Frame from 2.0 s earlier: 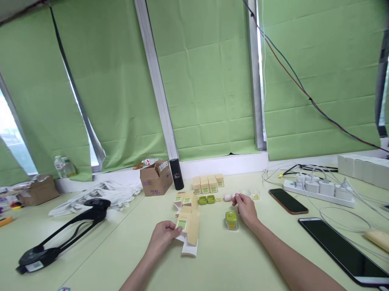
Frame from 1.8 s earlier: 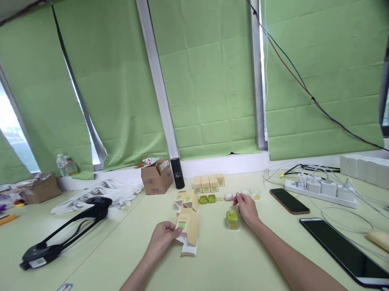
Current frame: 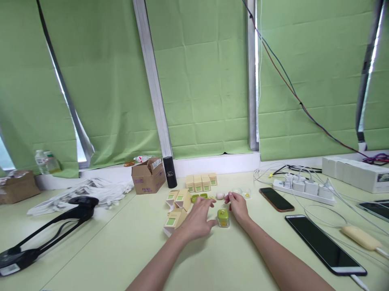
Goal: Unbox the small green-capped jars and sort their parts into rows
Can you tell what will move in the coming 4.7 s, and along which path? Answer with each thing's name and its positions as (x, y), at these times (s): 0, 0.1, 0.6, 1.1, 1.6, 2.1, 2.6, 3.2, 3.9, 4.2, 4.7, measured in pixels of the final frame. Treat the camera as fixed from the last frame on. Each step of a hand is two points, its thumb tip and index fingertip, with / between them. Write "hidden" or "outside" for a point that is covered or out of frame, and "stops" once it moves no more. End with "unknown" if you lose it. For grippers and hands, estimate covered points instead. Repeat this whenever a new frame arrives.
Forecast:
green jar cap: (223, 215) (223, 215) (220, 207) (216, 200) (218, 198) (220, 197) (221, 196) (216, 200) (213, 201) (207, 197) (200, 197)
clear jar base: (224, 223) (224, 223) (221, 213) (216, 206) (217, 203) (218, 204) (221, 203) (219, 203) (217, 202) (219, 202) (219, 199)
white inner jar: hidden hidden hidden hidden hidden hidden hidden hidden hidden (213, 201) (205, 195)
left hand: (214, 222)/(217, 206) (220, 229)/(222, 209) (221, 212)/(218, 202) (216, 200)/(214, 193) (211, 198)/(214, 194) (216, 203)/(217, 195) (213, 200)/(213, 194) (212, 199)/(212, 195) (209, 198)/(209, 201) (203, 194)/(203, 196) (200, 196)/(198, 197)
right hand: (229, 191)/(226, 199) (229, 191)/(226, 199) (226, 195)/(227, 202) (223, 199)/(220, 197) (221, 202)/(219, 196) (225, 202)/(220, 193) (225, 199)/(224, 190) (217, 205)/(220, 192) (216, 206)/(215, 196) (218, 205)/(217, 194) (221, 206)/(220, 193)

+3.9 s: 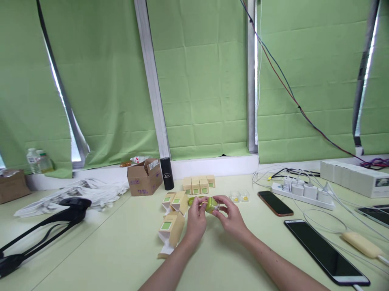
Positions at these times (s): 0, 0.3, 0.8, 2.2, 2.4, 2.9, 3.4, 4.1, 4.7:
green jar cap: (210, 205) (204, 200) (197, 201) (200, 201) (199, 201) (200, 201) (201, 202) (208, 209) (219, 197)
clear jar base: (215, 206) (217, 205) (216, 202) (249, 194) (248, 200) (247, 202) (248, 203) stops
white inner jar: hidden (211, 204) (202, 198) (204, 199) (204, 199) (205, 198) (206, 200) (211, 209) hidden
left hand: (206, 201)/(207, 204) (200, 197)/(200, 199) (197, 199)/(195, 200) (200, 203)/(198, 200) (201, 203)/(198, 200) (201, 203)/(198, 201) (203, 205)/(201, 202) (206, 203)/(205, 209) (204, 200)/(205, 205)
right hand: (214, 210)/(213, 200) (216, 209)/(215, 197) (219, 209)/(218, 196) (250, 195)/(247, 196) (256, 203)/(251, 202) (257, 207)/(252, 204) (229, 200)/(221, 196) (219, 212)/(208, 205) (225, 195)/(221, 200)

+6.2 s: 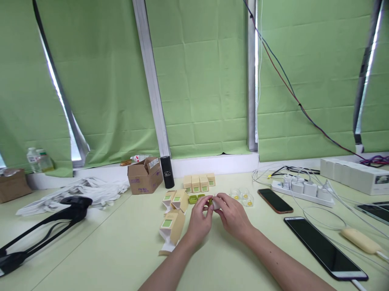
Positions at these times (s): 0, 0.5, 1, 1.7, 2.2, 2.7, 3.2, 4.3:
white inner jar: (216, 205) (215, 204) (216, 203) (223, 192) (226, 191) (227, 193) (228, 198) (228, 201)
left hand: (213, 204)/(214, 197) (212, 204)/(215, 197) (215, 207)/(214, 196) (212, 203)/(209, 194) (209, 200)/(205, 191) stops
right hand: (219, 207)/(211, 198) (220, 208)/(211, 199) (219, 207)/(213, 198) (227, 191)/(223, 190) (228, 192)/(226, 187) (225, 198)/(228, 186) (234, 202)/(226, 196) (236, 204)/(227, 196)

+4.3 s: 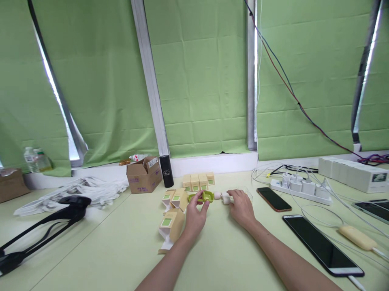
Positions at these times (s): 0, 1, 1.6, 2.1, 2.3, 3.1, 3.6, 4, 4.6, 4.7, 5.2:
green jar cap: (208, 196) (213, 198) (215, 200) (218, 204) (218, 205) (215, 203) (215, 201) (214, 202) stops
tiny gold cap ornament: hidden hidden (216, 196) (216, 201) (214, 201) (211, 204) hidden hidden hidden hidden hidden
left hand: (208, 200)/(203, 191) (215, 205)/(209, 194) (213, 204)/(214, 201) (211, 204)/(213, 195) (210, 205)/(215, 196) (209, 204)/(211, 207) (209, 205)/(210, 201) (214, 208)/(213, 194) (214, 211)/(215, 198) stops
right hand: (235, 203)/(226, 195) (214, 204)/(214, 194) (215, 205)/(217, 196) (215, 210)/(214, 199) (214, 211)/(214, 196) (213, 208)/(212, 199) (214, 208)/(213, 195) (219, 209)/(213, 197) (221, 204)/(212, 202) (222, 204)/(213, 204) (223, 203)/(218, 207)

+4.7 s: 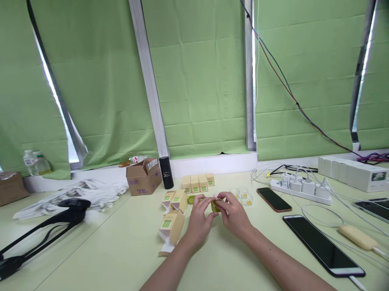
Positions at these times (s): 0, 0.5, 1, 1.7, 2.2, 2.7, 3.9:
green jar cap: (215, 206) (215, 206) (215, 205) (216, 203) (215, 203) (210, 200) (199, 197)
tiny gold cap ornament: hidden hidden hidden hidden hidden (219, 200) (210, 204)
left hand: (215, 213)/(216, 199) (216, 213)/(218, 199) (215, 211)/(217, 198) (213, 210)/(215, 197) (213, 210)/(214, 197) (209, 206)/(207, 194) (197, 196)/(197, 197)
right hand: (222, 205)/(213, 205) (223, 204)/(218, 208) (223, 203)/(219, 210) (223, 204)/(220, 211) (222, 204)/(219, 210) (224, 199)/(222, 203) (217, 209)/(213, 211)

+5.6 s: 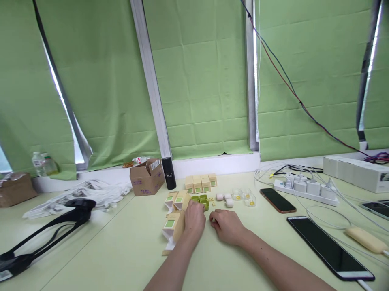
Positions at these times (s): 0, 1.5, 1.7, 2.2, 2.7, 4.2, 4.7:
tiny gold cap ornament: (211, 218) (213, 218) (216, 199) (213, 204) (213, 204) hidden hidden
closed tan carton with green label: (213, 180) (213, 180) (213, 180) (213, 180) (212, 182) (218, 214) (219, 214)
right hand: (216, 224)/(213, 224) (217, 220)/(213, 220) (222, 201)/(218, 202) (219, 184)/(214, 176) (214, 184)/(212, 176) (226, 223)/(221, 202) (231, 214)/(227, 201)

